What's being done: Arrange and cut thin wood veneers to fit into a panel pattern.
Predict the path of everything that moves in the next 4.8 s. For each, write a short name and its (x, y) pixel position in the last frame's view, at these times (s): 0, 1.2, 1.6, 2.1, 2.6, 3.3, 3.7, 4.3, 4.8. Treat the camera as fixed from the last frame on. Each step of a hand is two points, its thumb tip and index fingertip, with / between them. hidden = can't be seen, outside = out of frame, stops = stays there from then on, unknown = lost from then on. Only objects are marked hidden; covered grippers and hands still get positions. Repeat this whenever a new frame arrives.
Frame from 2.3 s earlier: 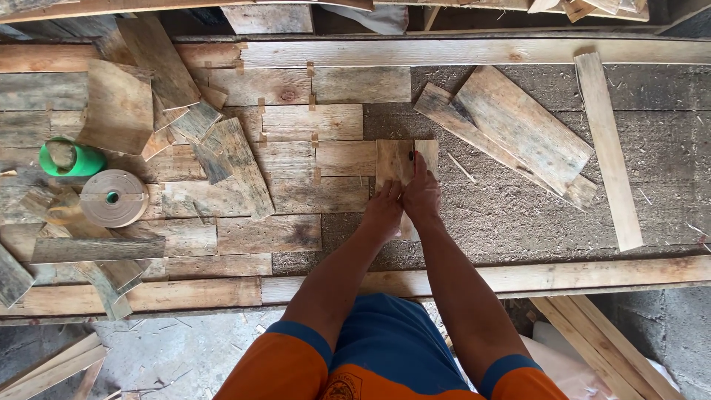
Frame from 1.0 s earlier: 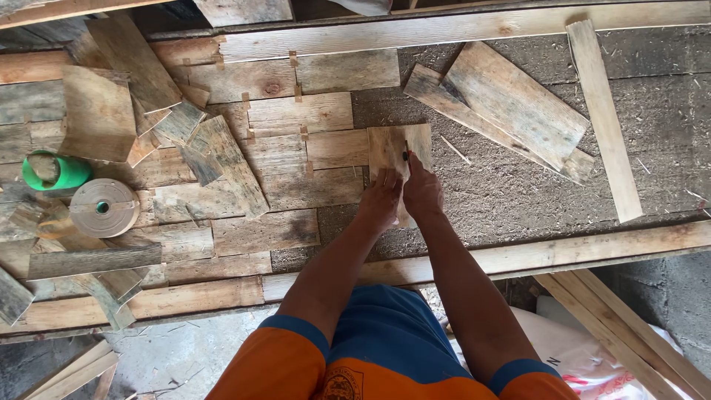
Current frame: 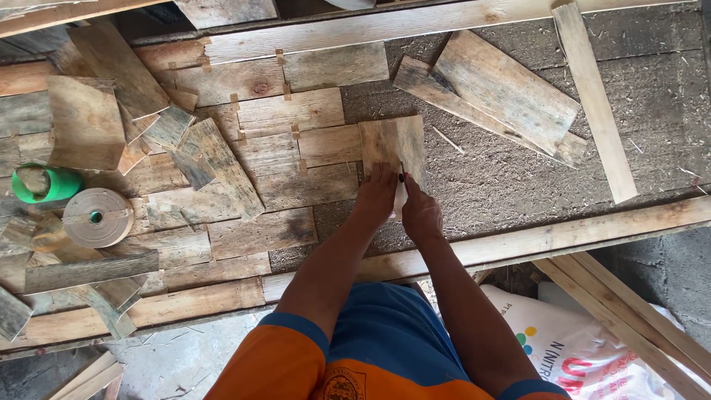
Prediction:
red utility knife: (403, 180) (406, 213) (407, 227) (407, 236) (409, 179) (402, 140) (401, 140) (400, 141) (401, 155)
right hand: (412, 199)/(408, 174) (411, 236)/(411, 210) (415, 247)/(414, 224) (418, 259)/(415, 235) (411, 192)/(409, 167) (409, 154)/(408, 133) (406, 157)/(408, 130) (402, 163)/(404, 133) (410, 173)/(406, 150)

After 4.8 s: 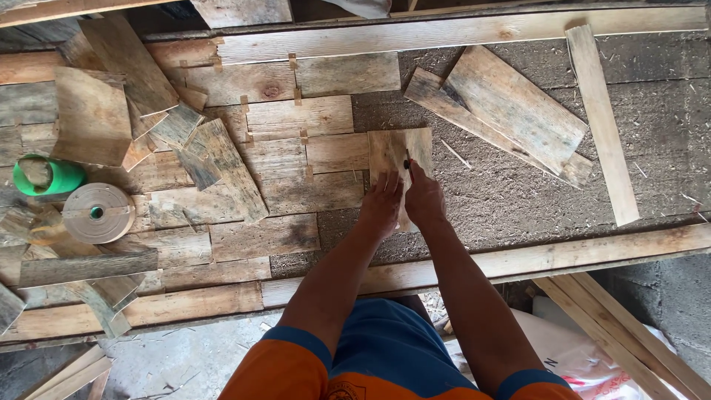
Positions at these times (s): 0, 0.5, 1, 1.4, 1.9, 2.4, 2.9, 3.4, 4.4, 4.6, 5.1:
red utility knife: (408, 166) (410, 186) (411, 210) (413, 225) (413, 247) (429, 221) (411, 149) (409, 149) (416, 248) (422, 272) (457, 201)
right hand: (416, 185)/(413, 161) (417, 207)/(414, 182) (417, 232)/(413, 205) (418, 247)/(417, 221) (420, 270)/(419, 242) (431, 236)/(431, 209) (414, 167)/(418, 141) (413, 167)/(415, 140) (424, 269)/(419, 240) (431, 286)/(422, 258) (412, 212)/(442, 196)

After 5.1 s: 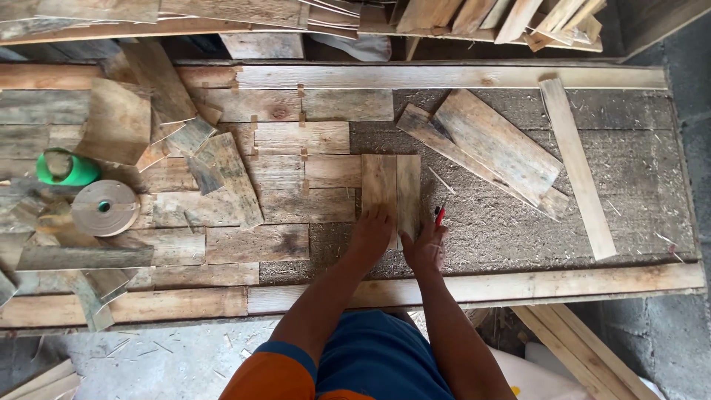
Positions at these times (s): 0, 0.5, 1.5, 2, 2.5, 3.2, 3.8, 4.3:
red utility knife: (440, 216) (451, 210) (410, 224) (462, 217) (487, 211) (483, 229) stops
tan rectangular veneer piece: (380, 201) (379, 195) (381, 195) (381, 195) (380, 191) (381, 191) (399, 219) (397, 228)
narrow gray-stained veneer strip: (409, 200) (421, 194) (151, 264) (121, 258) stops
left hand: (382, 233)/(386, 212) (382, 234)/(384, 212) (177, 276)/(174, 274) (246, 236)/(246, 236) (372, 226)/(353, 213) (371, 225)/(359, 215) (376, 221)/(379, 210) (375, 227)/(380, 214)
right hand: (401, 232)/(430, 219) (427, 226)/(434, 225) (398, 236)/(402, 226) (442, 232)/(457, 210) (461, 225)/(486, 210) (397, 206)/(388, 188) (411, 219)/(416, 218) (409, 229)/(414, 226)

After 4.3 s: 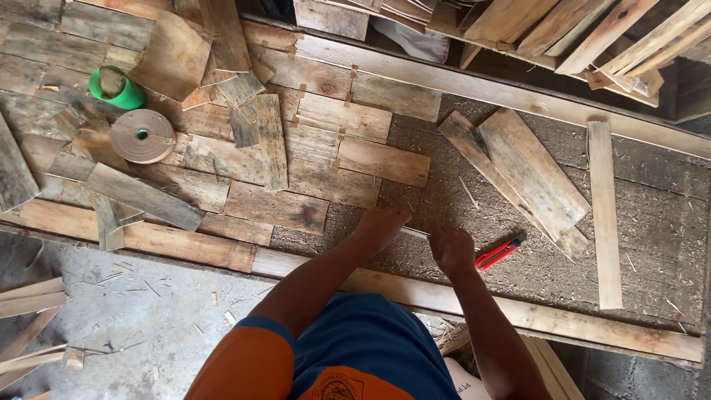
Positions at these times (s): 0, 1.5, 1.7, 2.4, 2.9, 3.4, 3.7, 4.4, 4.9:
tan rectangular veneer piece: (414, 232) (423, 210) (424, 210) (425, 214) stops
left hand: (396, 225)/(403, 214) (398, 227)/(398, 224) (396, 225)/(397, 223) (358, 139)/(347, 109) (364, 131)/(353, 100) stops
right hand: (429, 235)/(434, 233) (418, 232)/(430, 210) stops

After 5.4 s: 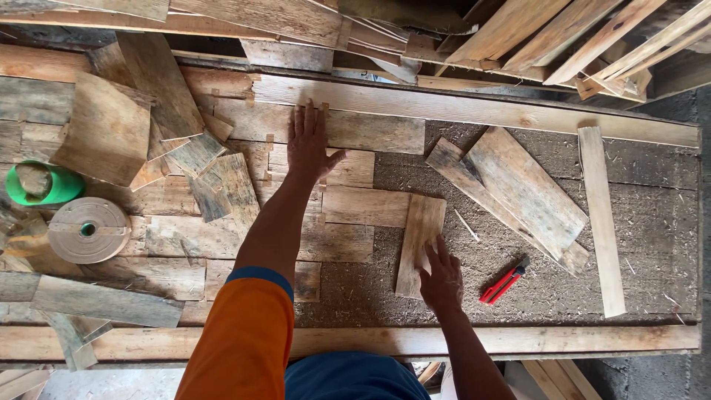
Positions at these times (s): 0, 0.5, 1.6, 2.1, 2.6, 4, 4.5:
left hand: (352, 152)/(321, 104) (347, 144)/(326, 106) (403, 277)/(397, 272) (402, 276)/(398, 268) (403, 276)/(398, 269) (403, 278)/(399, 270) (401, 267)/(402, 237)
right hand: (418, 271)/(427, 244) (422, 273)/(430, 246) (422, 269)/(430, 244) (420, 293)/(433, 246) (420, 305)/(432, 248) stops

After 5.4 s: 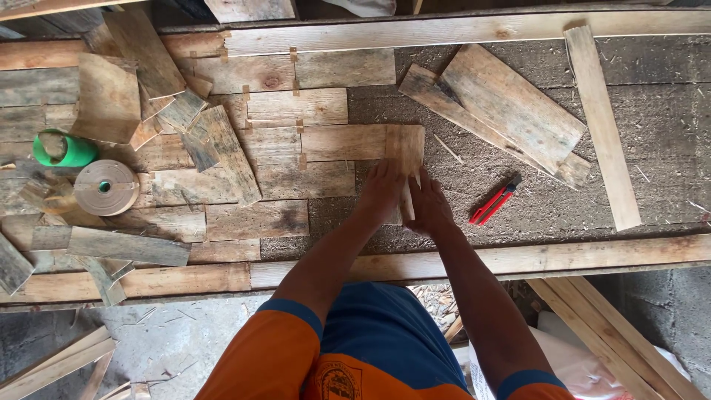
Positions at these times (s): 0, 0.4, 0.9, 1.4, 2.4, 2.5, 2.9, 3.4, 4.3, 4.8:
red utility knife: (495, 200) (495, 200) (500, 200) (446, 165) (420, 137) (420, 136) (419, 137) (418, 143) (418, 160) (419, 170)
left hand: (390, 197)/(400, 170) (401, 203)/(398, 180) (402, 188)/(411, 163) (401, 186)/(408, 169) (399, 186)/(404, 166) (399, 185)/(405, 164) stops
right hand: (405, 229)/(411, 175) (406, 230)/(413, 175) (495, 196)/(519, 187) (443, 170)/(449, 157) (415, 155)/(425, 134) (415, 157)/(425, 136) (416, 164)/(423, 137) (423, 155)/(418, 143) (426, 176)/(421, 159) (423, 183)/(418, 167)

